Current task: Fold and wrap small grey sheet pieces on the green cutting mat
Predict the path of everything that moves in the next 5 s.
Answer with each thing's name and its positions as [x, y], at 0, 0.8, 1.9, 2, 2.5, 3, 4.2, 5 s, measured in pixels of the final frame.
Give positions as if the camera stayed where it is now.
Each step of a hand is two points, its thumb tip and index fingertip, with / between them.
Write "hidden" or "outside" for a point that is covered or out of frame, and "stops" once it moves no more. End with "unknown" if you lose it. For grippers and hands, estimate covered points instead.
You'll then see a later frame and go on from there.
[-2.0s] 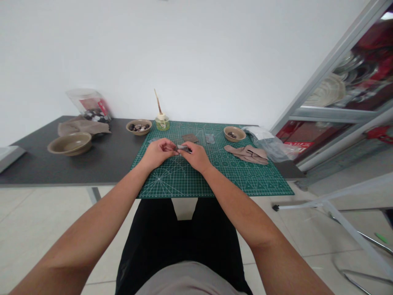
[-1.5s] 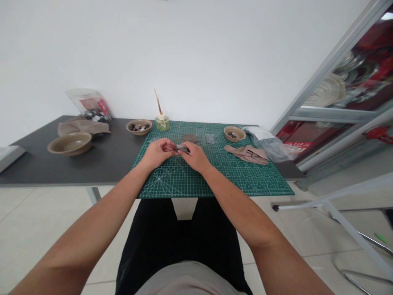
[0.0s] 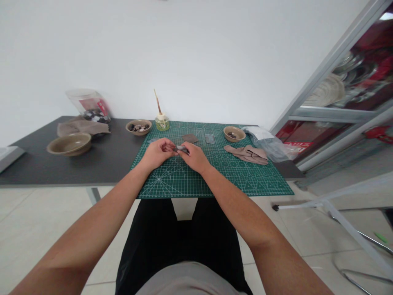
small grey sandpaper sheet: [181, 148] [181, 148] [182, 153] stops
left hand: [178, 154]/[174, 148] [178, 154]/[173, 149] [175, 145]/[172, 142] [175, 146]/[171, 143] [177, 148]/[174, 147] [176, 148]/[175, 153] [179, 159]/[182, 154] [179, 159]/[181, 153]
right hand: [178, 152]/[179, 152] [178, 152]/[178, 151] [180, 152]/[182, 148] [180, 153]/[181, 149] [182, 149]/[181, 145] [176, 154]/[177, 150] [184, 157]/[187, 157] [182, 160]/[184, 159]

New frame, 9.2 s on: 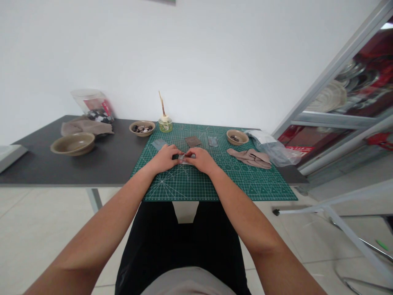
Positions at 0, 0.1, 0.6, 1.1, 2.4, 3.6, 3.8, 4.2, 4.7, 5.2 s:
small grey sandpaper sheet: [183, 158] [184, 158] [184, 158] [183, 157] [183, 158] [188, 157] [190, 158] [189, 158] [188, 156] [189, 151]
small dark stone: hidden hidden hidden hidden hidden [185, 157] [185, 157] [182, 156] [176, 151] [171, 150]
left hand: [182, 162]/[184, 156] [182, 162]/[184, 156] [182, 162]/[184, 156] [182, 162]/[184, 155] [183, 161]/[184, 156] [184, 160]/[188, 153] [183, 160]/[187, 157] [181, 158]/[183, 157] [180, 156]/[179, 153] [177, 153]/[177, 151]
right hand: [184, 160]/[186, 159] [185, 158]/[188, 158] [186, 157]/[189, 157] [187, 157]/[189, 157] [186, 158]/[188, 158] [185, 161]/[189, 150] [185, 164]/[188, 154] [184, 164]/[188, 154] [186, 160]/[189, 148] [188, 152]/[188, 152]

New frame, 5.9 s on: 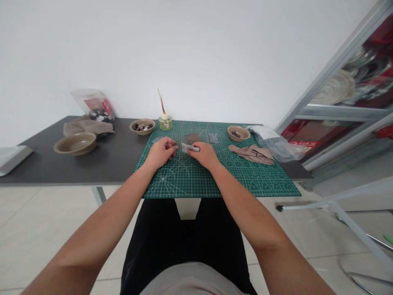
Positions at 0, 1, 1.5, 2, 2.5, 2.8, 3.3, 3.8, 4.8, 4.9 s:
right hand: [188, 151]/[190, 153] [182, 153]/[171, 143] [183, 153]/[173, 142] [183, 153]/[175, 142] [183, 152]/[176, 141] stops

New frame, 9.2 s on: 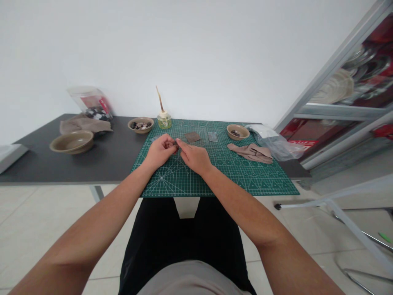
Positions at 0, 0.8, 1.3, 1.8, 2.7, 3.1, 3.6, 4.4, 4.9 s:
left hand: [178, 147]/[172, 146] [180, 146]/[172, 145] [178, 143]/[172, 139] [181, 148]/[176, 143] [184, 154]/[177, 150] stops
right hand: [183, 151]/[177, 139] [183, 150]/[179, 139] [184, 150]/[179, 139] [185, 146]/[179, 142] [181, 150]/[179, 146] [181, 149]/[181, 147] stops

